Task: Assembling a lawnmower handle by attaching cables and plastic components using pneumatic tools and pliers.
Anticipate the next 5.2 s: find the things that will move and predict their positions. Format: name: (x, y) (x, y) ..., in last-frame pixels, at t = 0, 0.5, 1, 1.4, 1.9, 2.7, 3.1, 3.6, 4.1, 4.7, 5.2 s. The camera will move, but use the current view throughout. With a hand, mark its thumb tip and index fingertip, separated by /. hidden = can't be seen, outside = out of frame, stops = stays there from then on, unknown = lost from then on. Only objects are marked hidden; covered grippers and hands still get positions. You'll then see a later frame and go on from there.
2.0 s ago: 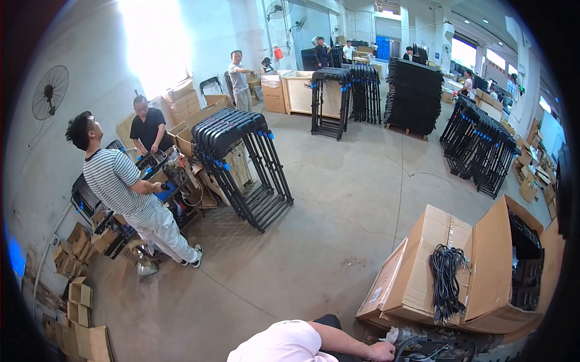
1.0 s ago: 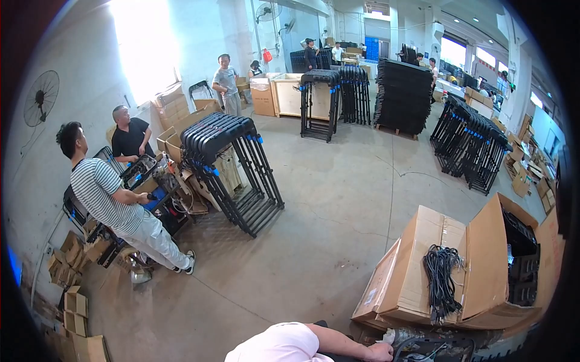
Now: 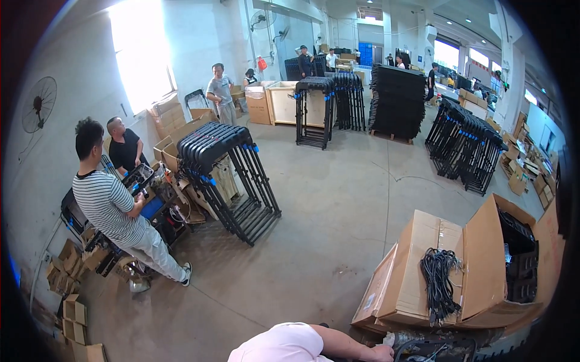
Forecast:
right hand: outside outside outside outside outside (395, 359)/(398, 356) (391, 358)/(391, 354) (390, 361)/(393, 356) (386, 355)/(386, 351) (388, 358)/(388, 355) (388, 359)/(389, 356)

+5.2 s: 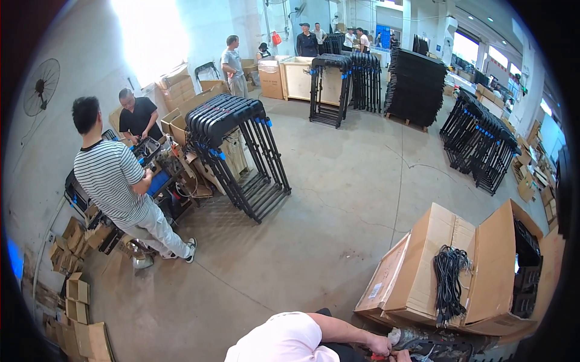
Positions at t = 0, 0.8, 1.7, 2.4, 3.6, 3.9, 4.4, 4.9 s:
red-handled pliers: (380, 357) (379, 356) (380, 355) (386, 354) (352, 361) outside outside (368, 359)
right hand: (393, 358)/(395, 354) (392, 358)/(395, 349) (393, 356)/(394, 347) outside (348, 355)/(340, 358) outside (353, 361)/outside (351, 361)/outside

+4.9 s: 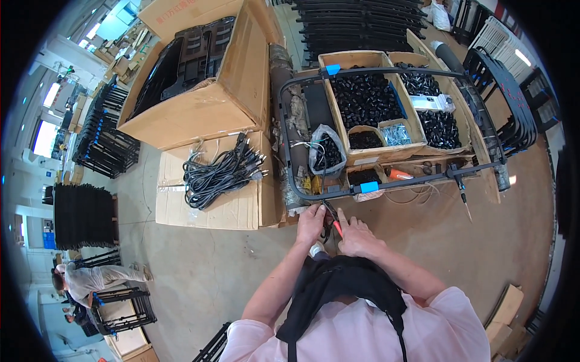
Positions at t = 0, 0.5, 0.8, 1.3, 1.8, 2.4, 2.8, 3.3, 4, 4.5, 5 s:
red-handled pliers: (336, 224) (336, 227) (332, 227) (327, 226) (336, 224) (351, 222) (332, 207) (334, 201) (340, 202) hidden hidden
left hand: (324, 207)/(327, 211) (319, 206)/(326, 207) (315, 182)/(308, 185) (327, 181)/(320, 184) (328, 180)/(319, 184) (327, 177)/(319, 180) (323, 182)/(318, 180) (323, 182)/(317, 183) (331, 171)/(324, 174) (314, 161)/(307, 162) (300, 263)/(299, 262)
right hand: (344, 243)/(345, 210) (340, 245)/(343, 209) (339, 244)/(336, 212) (329, 237)/(331, 213) (331, 242)/(337, 211) (350, 236)/(353, 231) (333, 206)/(334, 208) (351, 222)/(350, 212) (371, 186)/(364, 182) (349, 174)/(341, 171) (335, 165)/(334, 159)

